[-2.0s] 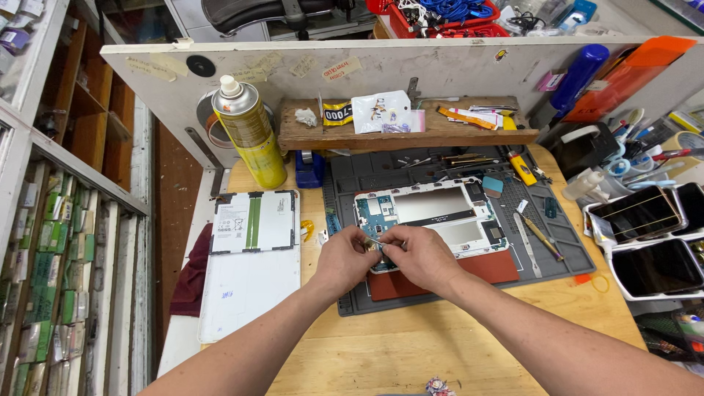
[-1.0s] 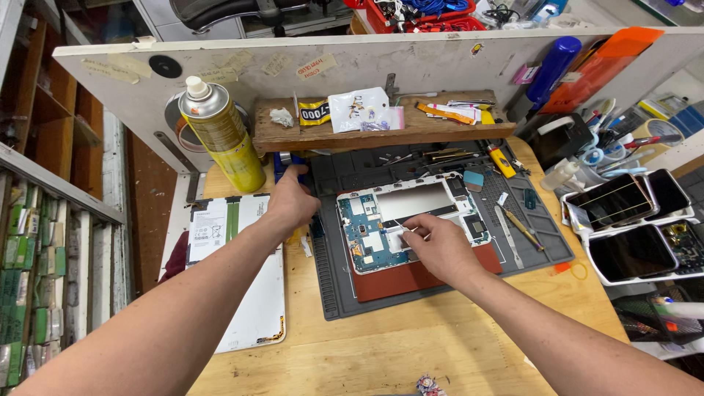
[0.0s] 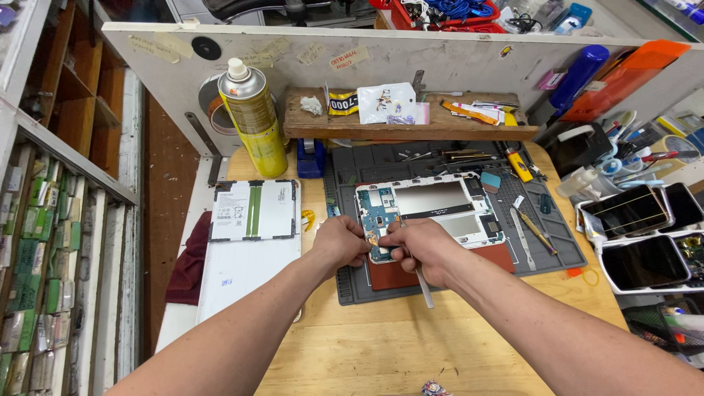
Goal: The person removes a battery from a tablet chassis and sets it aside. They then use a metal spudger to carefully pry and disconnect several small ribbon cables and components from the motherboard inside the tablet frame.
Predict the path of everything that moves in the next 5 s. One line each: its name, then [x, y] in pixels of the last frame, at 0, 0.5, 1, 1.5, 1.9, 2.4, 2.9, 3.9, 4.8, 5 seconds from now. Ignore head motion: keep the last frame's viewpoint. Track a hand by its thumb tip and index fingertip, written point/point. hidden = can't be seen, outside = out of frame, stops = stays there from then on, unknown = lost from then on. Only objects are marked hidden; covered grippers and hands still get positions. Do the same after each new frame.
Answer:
metal tweezers: [419, 273] [413, 274] [416, 267] [393, 229] [387, 223] [381, 221] [382, 223] [384, 226] [416, 269] [419, 269]

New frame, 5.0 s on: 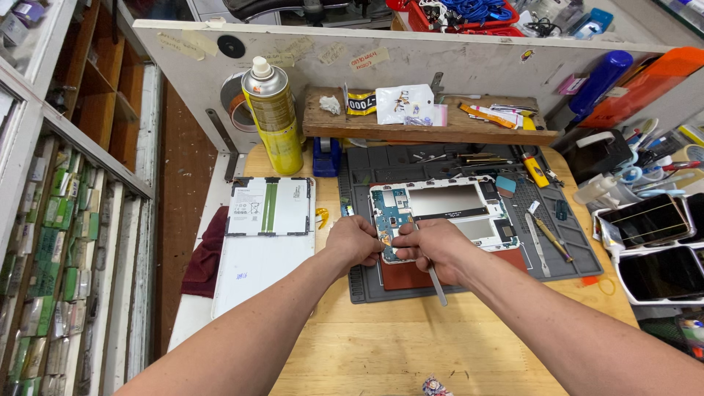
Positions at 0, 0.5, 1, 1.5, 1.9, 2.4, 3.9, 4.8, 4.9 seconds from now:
metal tweezers: [431, 271] [463, 226] [526, 215] [533, 218] [548, 247] [548, 247] [548, 247] [548, 247] [544, 241]
thin metal pick: hidden hidden hidden hidden [420, 225] [387, 238] hidden [457, 213] [521, 210]
right hand: [403, 237]/[401, 234] [447, 225]/[445, 230] [523, 223]/[529, 214] [526, 222]/[534, 208] [421, 233]/[422, 230] [386, 245]/[402, 239] [385, 244]/[393, 228] [466, 215]/[468, 218] [518, 217]/[524, 219]

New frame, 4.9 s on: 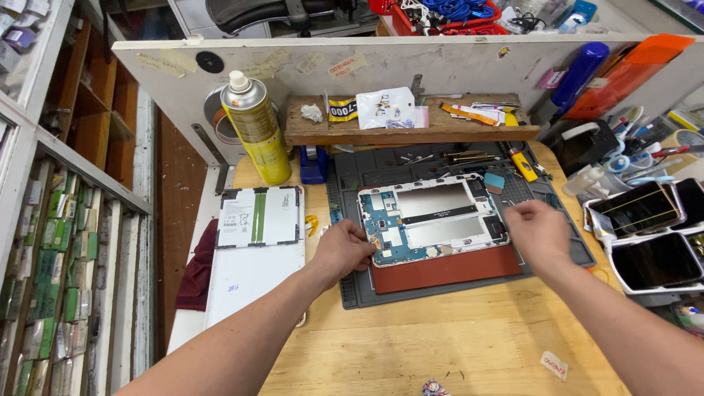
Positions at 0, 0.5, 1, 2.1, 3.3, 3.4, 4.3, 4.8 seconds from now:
metal tweezers: [535, 234] [518, 210] [499, 189] [385, 253] [377, 248] [376, 248] [400, 250] [401, 234]
left hand: [374, 248]/[365, 241] [367, 232]/[363, 239] [364, 233]/[363, 238] [365, 234]/[364, 238] [377, 257]/[365, 240] [376, 257]/[364, 241] [380, 256]/[364, 240] [371, 235]/[364, 239]
right hand: [509, 211]/[515, 213] [519, 222]/[525, 213] [497, 196]/[502, 186] [391, 260]/[393, 253] [382, 258]/[387, 251] [383, 258]/[388, 250] [396, 254]/[402, 250] [404, 243]/[406, 235]

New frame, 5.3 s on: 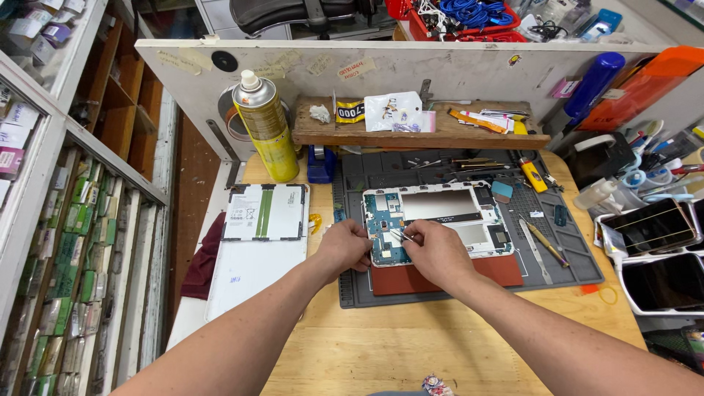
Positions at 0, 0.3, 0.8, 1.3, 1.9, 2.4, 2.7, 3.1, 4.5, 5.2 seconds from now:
metal tweezers: [401, 235] [403, 239] [415, 229] [422, 229] [414, 231] [384, 225] [374, 228] [370, 232] [370, 221] [357, 236]
right hand: [406, 245]/[409, 236] [405, 245]/[407, 236] [419, 239]/[420, 231] [427, 238]/[429, 230] [413, 242]/[416, 232] [383, 237]/[375, 210] [379, 238]/[371, 216] [385, 239]/[371, 220] [377, 232]/[364, 211] [377, 238]/[367, 225]

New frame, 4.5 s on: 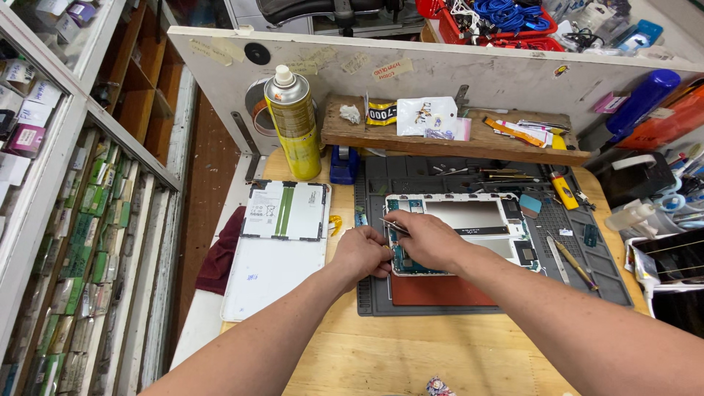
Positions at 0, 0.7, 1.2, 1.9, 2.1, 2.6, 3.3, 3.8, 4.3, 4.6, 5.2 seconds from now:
metal tweezers: [395, 227] [380, 241] [416, 230] [441, 281] [438, 279] [441, 281] [442, 264] [400, 223] [410, 230] [416, 234] [429, 242]
right hand: [401, 239]/[389, 217] [401, 245]/[392, 231] [412, 238]/[415, 233] [415, 237]/[415, 239] [410, 236]/[412, 238] [405, 241]/[406, 237] [415, 241]/[416, 231] [400, 243]/[409, 240] stops

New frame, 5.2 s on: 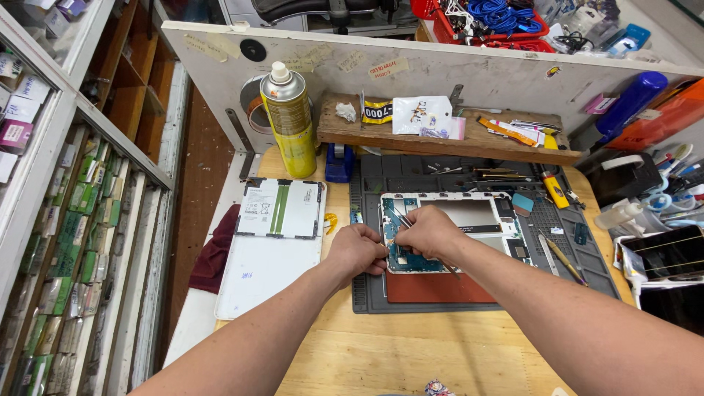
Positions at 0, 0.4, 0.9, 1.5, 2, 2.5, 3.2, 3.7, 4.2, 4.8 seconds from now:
metal tweezers: [424, 240] [424, 240] [398, 220] [403, 224] [402, 223] [432, 284] [427, 301] [426, 302] [401, 257] [402, 257]
right hand: [398, 240]/[402, 242] [396, 243]/[402, 243] [394, 238]/[404, 239] [392, 242]/[403, 245] [394, 235]/[402, 243] [404, 260]/[410, 265] [404, 257]/[404, 265] [399, 256]/[403, 262] stops

